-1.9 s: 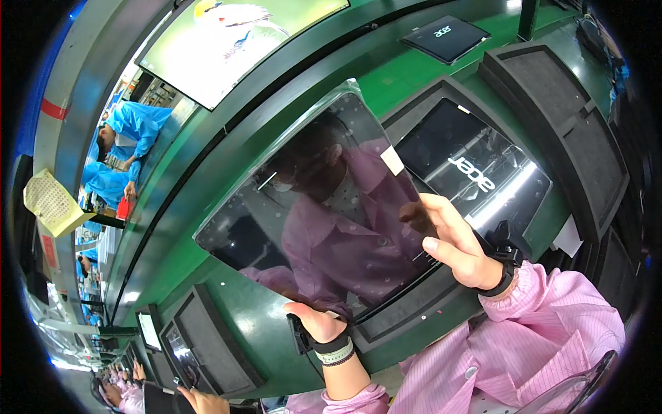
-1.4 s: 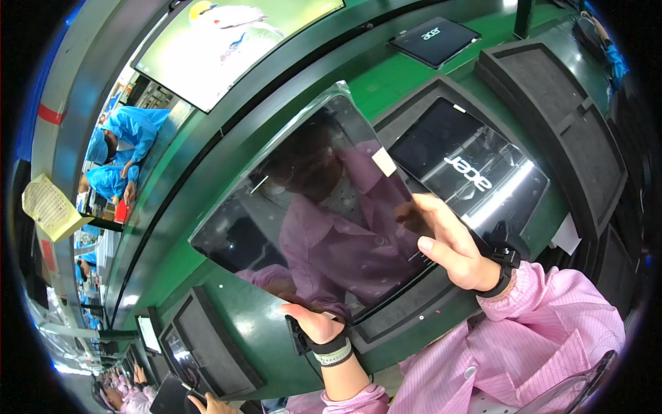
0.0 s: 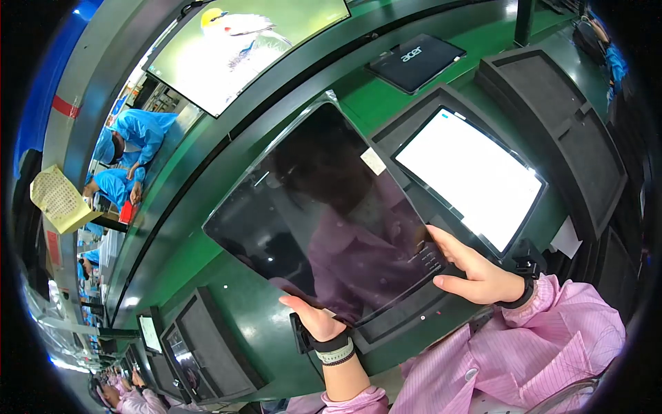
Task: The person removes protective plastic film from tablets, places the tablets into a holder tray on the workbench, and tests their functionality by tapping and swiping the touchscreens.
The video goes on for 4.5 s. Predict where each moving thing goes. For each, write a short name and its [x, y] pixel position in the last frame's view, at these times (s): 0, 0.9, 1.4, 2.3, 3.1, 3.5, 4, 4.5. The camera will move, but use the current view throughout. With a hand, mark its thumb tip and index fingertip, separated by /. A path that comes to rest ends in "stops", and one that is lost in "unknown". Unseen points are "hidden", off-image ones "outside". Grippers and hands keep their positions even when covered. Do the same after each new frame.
tablet with dark screen: [325, 212] [381, 259] [409, 254] [413, 291] stops
tablet with lit screen: [469, 178] [469, 178] [469, 178] [471, 177] [426, 132] [404, 147] [413, 156] [480, 145]
clear plastic film: [469, 178] [469, 178] [469, 178] [471, 177] [426, 132] [401, 147] [409, 156] [431, 143]
left hand: [274, 297]/[288, 264] [329, 283]/[313, 268] [370, 282]/[334, 247] [451, 174]/[420, 170] [416, 241]/[413, 221] [266, 292]/[271, 266] [266, 288]/[288, 274] [371, 248]/[383, 260]
right hand: [439, 284]/[427, 227] [464, 300]/[448, 257] [535, 279]/[511, 253] [501, 148]/[502, 141] [488, 88]/[478, 77] [446, 106]/[458, 74] [454, 119]/[455, 94] [514, 106]/[467, 77]

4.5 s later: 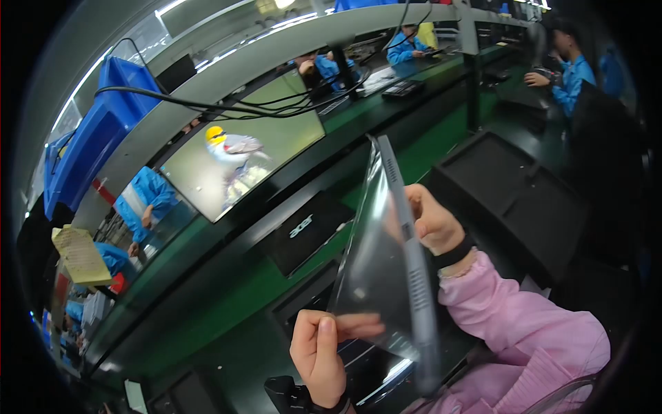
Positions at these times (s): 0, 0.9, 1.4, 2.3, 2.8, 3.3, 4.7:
tablet with lit screen: [407, 254] [379, 281] [319, 242] [369, 282] [273, 267] [267, 288] [257, 314]
clear plastic film: [370, 259] [333, 289] [317, 242] [354, 255] [273, 267] [272, 282] [301, 271]
left hand: [319, 322]/[330, 330] [273, 348]/[285, 348] [318, 346]/[282, 302] [326, 352]/[310, 333] [245, 331]/[235, 310] [223, 308]/[242, 295] [313, 296]/[319, 307]
right hand: [408, 234]/[384, 216] [411, 252]/[400, 221] [374, 235]/[369, 209] [449, 194]/[446, 209] [414, 268]/[375, 239] [371, 298]/[362, 300] [362, 229]/[365, 235]

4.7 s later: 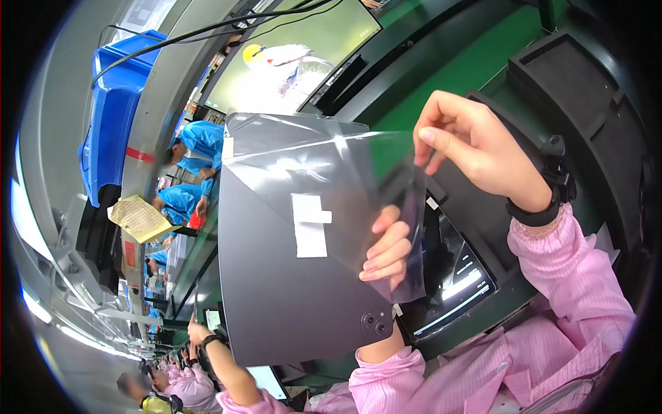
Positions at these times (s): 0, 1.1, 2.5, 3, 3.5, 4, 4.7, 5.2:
tablet with lit screen: [302, 243] [341, 194] [340, 181] [325, 189] [313, 184] [332, 181] [381, 197] [342, 171]
clear plastic film: [346, 191] [386, 177] [338, 190] [325, 189] [315, 184] [334, 181] [381, 197] [342, 171]
left hand: [367, 218]/[374, 231] [330, 212]/[338, 217] [307, 230]/[316, 205] [305, 233]/[308, 220] [292, 248]/[301, 228] [306, 252]/[318, 211] [375, 276]/[356, 230] [365, 260]/[339, 237]
right hand: [425, 134]/[429, 141] [453, 165]/[455, 164] [395, 230]/[384, 213] [385, 210]/[396, 210] [408, 240]/[416, 261] [420, 267]/[428, 291] [454, 153]/[431, 122] [437, 135]/[416, 132]

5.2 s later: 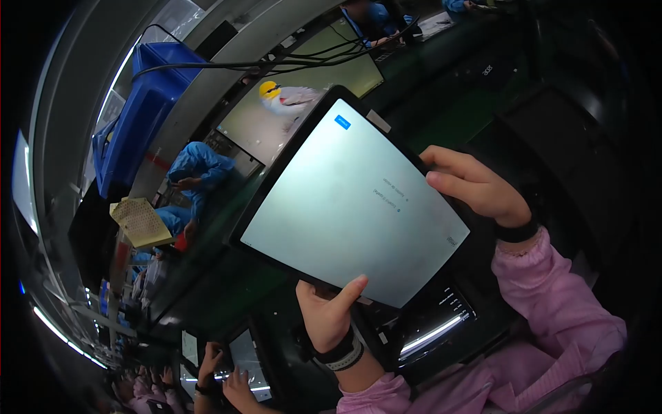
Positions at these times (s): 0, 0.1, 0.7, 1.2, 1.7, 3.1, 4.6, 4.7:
tablet with lit screen: [352, 202] [352, 200] [361, 203] [364, 230] [367, 226] [369, 232] [464, 235] [475, 238]
clear plastic film: [352, 202] [352, 200] [361, 203] [364, 230] [367, 226] [369, 232] [464, 235] [475, 238]
left hand: [363, 277]/[342, 257] [363, 278]/[341, 258] [371, 276]/[348, 256] [302, 261]/[342, 233] [301, 251]/[347, 223] [301, 249]/[339, 228] [378, 252]/[398, 239] [359, 255]/[377, 239]
right hand: [428, 178]/[411, 176] [433, 178]/[416, 177] [420, 168]/[408, 169] [410, 177]/[400, 169] [407, 318]/[373, 301] [448, 275]/[417, 185] [519, 209]/[499, 194] [530, 208]/[511, 197]

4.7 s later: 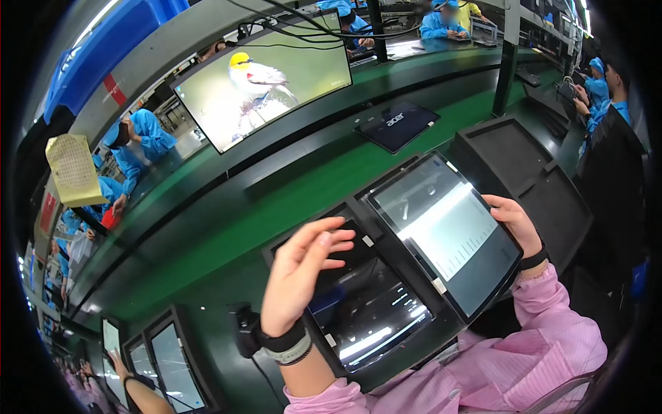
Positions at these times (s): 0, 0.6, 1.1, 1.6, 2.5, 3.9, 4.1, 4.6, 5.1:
tablet with lit screen: [443, 232] [436, 235] [418, 266] stops
clear plastic film: [443, 232] [436, 235] [418, 266] stops
tablet with pale grey screen: [397, 124] [397, 124] [397, 124] [397, 124] [353, 145] [507, 156] [503, 157] stops
left hand: [326, 234]/[342, 221] [238, 266]/[258, 237] [231, 287]/[245, 250] [282, 293]/[286, 271] [230, 298]/[233, 292] [242, 315]/[245, 309] [246, 319]/[249, 313] [256, 326]/[259, 318] [258, 327]/[259, 320]
right hand: [492, 211]/[472, 201] [470, 210]/[461, 203] [468, 193]/[468, 183] [447, 193]/[449, 192] [388, 140]/[404, 139] [541, 155]/[543, 154] [536, 152]/[536, 147] [536, 188]/[534, 164] [481, 241]/[473, 227]

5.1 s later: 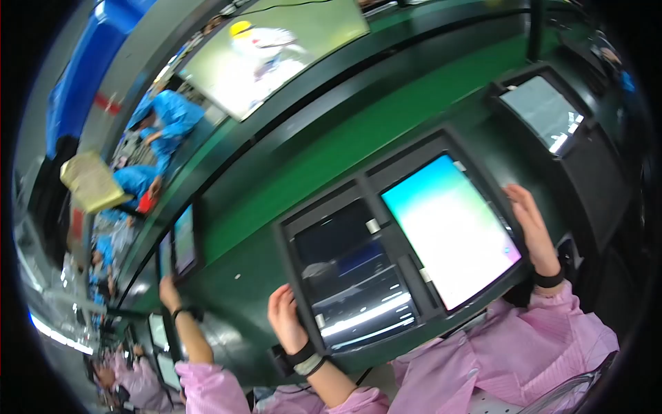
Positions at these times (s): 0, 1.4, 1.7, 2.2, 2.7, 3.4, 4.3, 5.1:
right hand: [515, 208]/[508, 189] [476, 296]/[466, 289] [477, 296]/[463, 289] [505, 207]/[499, 178] [473, 181]/[462, 177] [475, 178]/[472, 179] [472, 199]/[467, 197] [464, 220]/[457, 216]

